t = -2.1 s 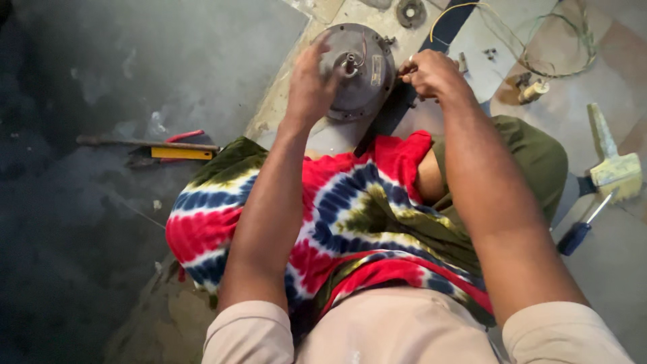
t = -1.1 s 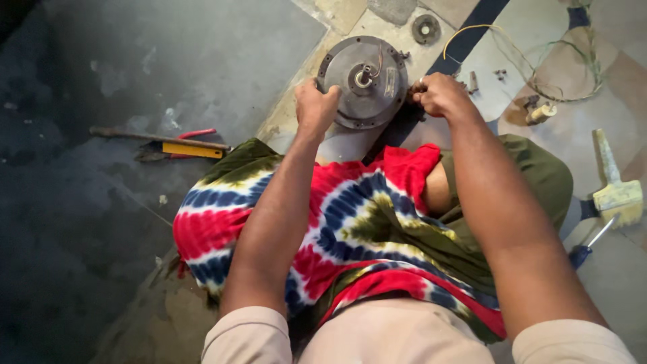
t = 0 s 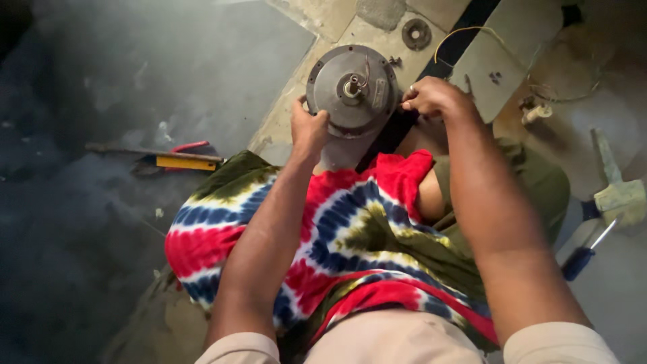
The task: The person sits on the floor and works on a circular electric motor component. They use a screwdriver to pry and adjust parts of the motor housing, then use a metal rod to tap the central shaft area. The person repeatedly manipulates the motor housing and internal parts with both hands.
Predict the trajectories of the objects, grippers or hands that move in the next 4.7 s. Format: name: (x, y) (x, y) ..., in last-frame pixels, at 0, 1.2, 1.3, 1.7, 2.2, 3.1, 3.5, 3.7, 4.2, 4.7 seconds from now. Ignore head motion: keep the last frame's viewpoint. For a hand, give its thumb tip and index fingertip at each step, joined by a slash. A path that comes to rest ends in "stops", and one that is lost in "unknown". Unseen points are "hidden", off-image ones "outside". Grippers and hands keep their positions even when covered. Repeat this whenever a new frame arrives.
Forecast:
round grey fan motor housing: (352, 90) (351, 73) stops
small orange-handled screwdriver: (406, 103) (372, 126) (377, 125) (373, 128) (377, 135) (407, 99) (406, 89) (404, 97) (383, 118) (384, 119)
left hand: (324, 111)/(307, 94) (353, 123)/(325, 58) (353, 124)/(324, 59) (353, 123)/(325, 63) (353, 121)/(325, 64) (353, 125)/(328, 65) (357, 121)/(324, 64) (354, 124)/(327, 62) (308, 99)/(283, 49) (359, 127)/(318, 65)
right hand: (407, 108)/(405, 104) (374, 133)/(375, 135) (376, 131)/(378, 129) (370, 142)/(379, 137) (376, 141)/(377, 149) (411, 105)/(407, 101) (407, 100)/(412, 100) (406, 103)/(407, 102) (386, 127)/(385, 121) (389, 131)/(386, 130)

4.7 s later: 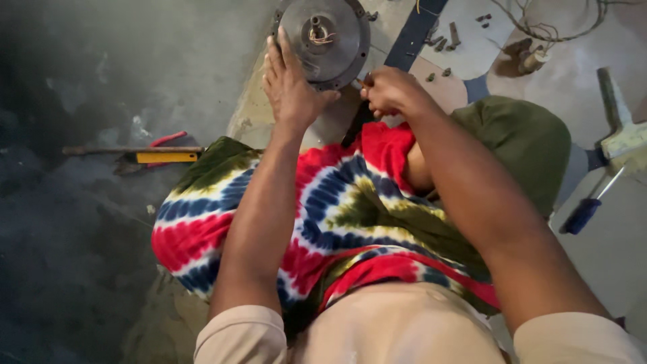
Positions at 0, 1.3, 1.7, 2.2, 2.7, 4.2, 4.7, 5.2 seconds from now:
small orange-handled screwdriver: (365, 84) (370, 81) (364, 84) (365, 89) (354, 97) (368, 86) (369, 83) (408, 22)
left hand: (336, 98)/(279, 32) (302, 62)/(271, 29) (283, 46)/(260, 22) (272, 49)/(272, 57) (271, 49)/(274, 55) (270, 54)/(275, 55) (279, 59)/(272, 57) (271, 47)/(266, 33)
right hand: (371, 97)/(369, 96) (371, 87)/(371, 84) (369, 106)/(374, 110) (370, 98)/(372, 103) (351, 105)/(355, 110) (377, 102)/(376, 92) (385, 99)/(384, 93) (402, 47)/(393, 41)

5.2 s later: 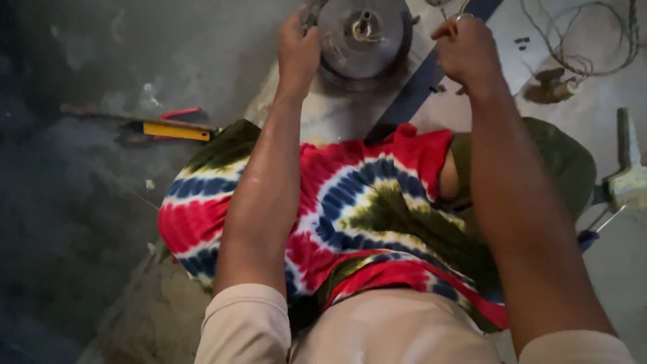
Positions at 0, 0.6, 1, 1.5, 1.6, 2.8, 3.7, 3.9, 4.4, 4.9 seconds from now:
round grey fan motor housing: (362, 36) (371, 33) (373, 32) (369, 29) (372, 28) (370, 30) (390, 45) (378, 62) (350, 59) (350, 59)
small orange-handled screwdriver: (450, 27) (421, 29) (427, 13) (430, 25) (435, 19) (440, 16) hidden hidden hidden hidden
left hand: (312, 27)/(308, 12) (312, 26)/(313, 40) (311, 34)/(308, 56) (304, 17)/(305, 33) (306, 16)/(306, 34) (317, 21)/(315, 30) (322, 26)/(326, 24) (331, 36)/(324, 29) (163, 96)/(156, 99) (162, 106)/(155, 116)
right hand: (440, 51)/(431, 44) (412, 34)/(420, 34) (418, 20)/(424, 21) (411, 37)/(415, 43) (415, 30)/(420, 36) (429, 21)/(437, 15) (586, 190)/(584, 190) unknown

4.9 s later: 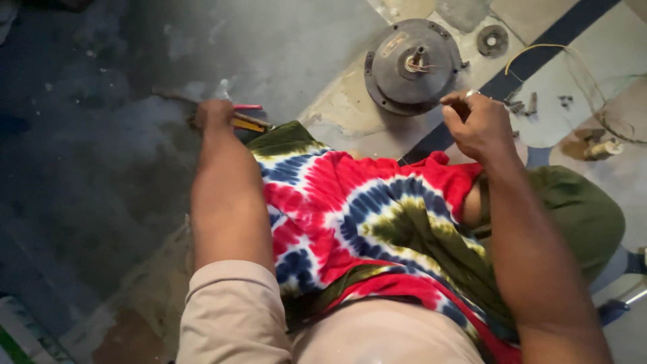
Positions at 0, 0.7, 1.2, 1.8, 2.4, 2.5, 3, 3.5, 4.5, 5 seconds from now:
long metal rod: (212, 108) (253, 47) (507, 43) (493, 56) (489, 51) (487, 51) (482, 55) (463, 60) stops
left hand: (229, 103)/(220, 111) (229, 25)/(242, 30) (464, 98)/(466, 87) (371, 77)/(368, 71) (371, 76)/(366, 60) (380, 74)/(374, 47) (369, 65)/(361, 68) (369, 65)/(368, 72) (382, 57)/(369, 60) (393, 57)/(375, 51)
right hand: (447, 109)/(449, 100) (471, 71)/(466, 66) (500, 25)/(477, 46) (498, 74)/(492, 70) (487, 61)/(481, 50) (485, 60)/(478, 53) (477, 65)/(471, 66) (453, 66)/(464, 73) (443, 66)/(462, 70) (450, 70)/(461, 77)

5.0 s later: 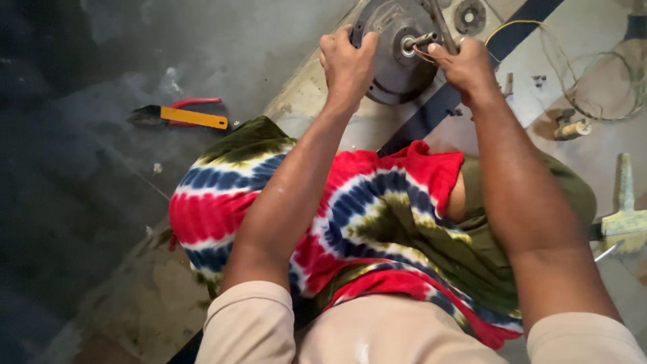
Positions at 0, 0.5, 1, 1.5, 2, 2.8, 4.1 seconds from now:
round grey fan motor housing: (398, 49) (395, 47) (395, 47) (389, 48) (391, 50) (385, 50) (378, 43)
long metal rod: (449, 40) (446, 22) (434, 35) (424, 36) (458, 25) (494, 57) (532, 34)
left hand: (372, 34)/(350, 25) (367, 32)/(347, 20) (360, 31)/(347, 25) (362, 38)/(344, 23) (388, 57)/(391, 30) (400, 44)/(395, 32) (383, 38)/(380, 31)
right hand: (432, 47)/(443, 54) (419, 20)/(437, 22) (407, 35)/(424, 33) (403, 37)/(417, 30) (424, 21)/(439, 21) (493, 67)/(497, 67) (510, 37)/(506, 42)

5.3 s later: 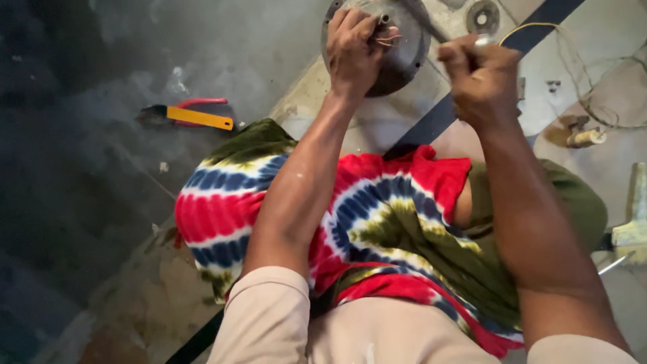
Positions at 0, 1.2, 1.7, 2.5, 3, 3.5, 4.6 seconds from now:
round grey fan motor housing: (377, 41) (372, 41) (370, 46) (394, 55) (394, 55) (380, 58) (381, 60)
long metal rod: (445, 42) (434, 45) (591, 23) (590, 53) (575, 73) (558, 98) (558, 98)
left hand: (388, 37)/(376, 30) (390, 29)/(378, 27) (387, 38)/(374, 35) (363, 60)/(348, 34) (338, 57)/(334, 58) (338, 46)/(336, 59) (341, 35)/(334, 62)
right hand: (439, 52)/(442, 63) (434, 56)/(434, 62) (585, 24)/(574, 37) (580, 65)/(592, 55) (556, 55)/(564, 49) (423, 58)/(422, 56) (415, 53)/(415, 52)

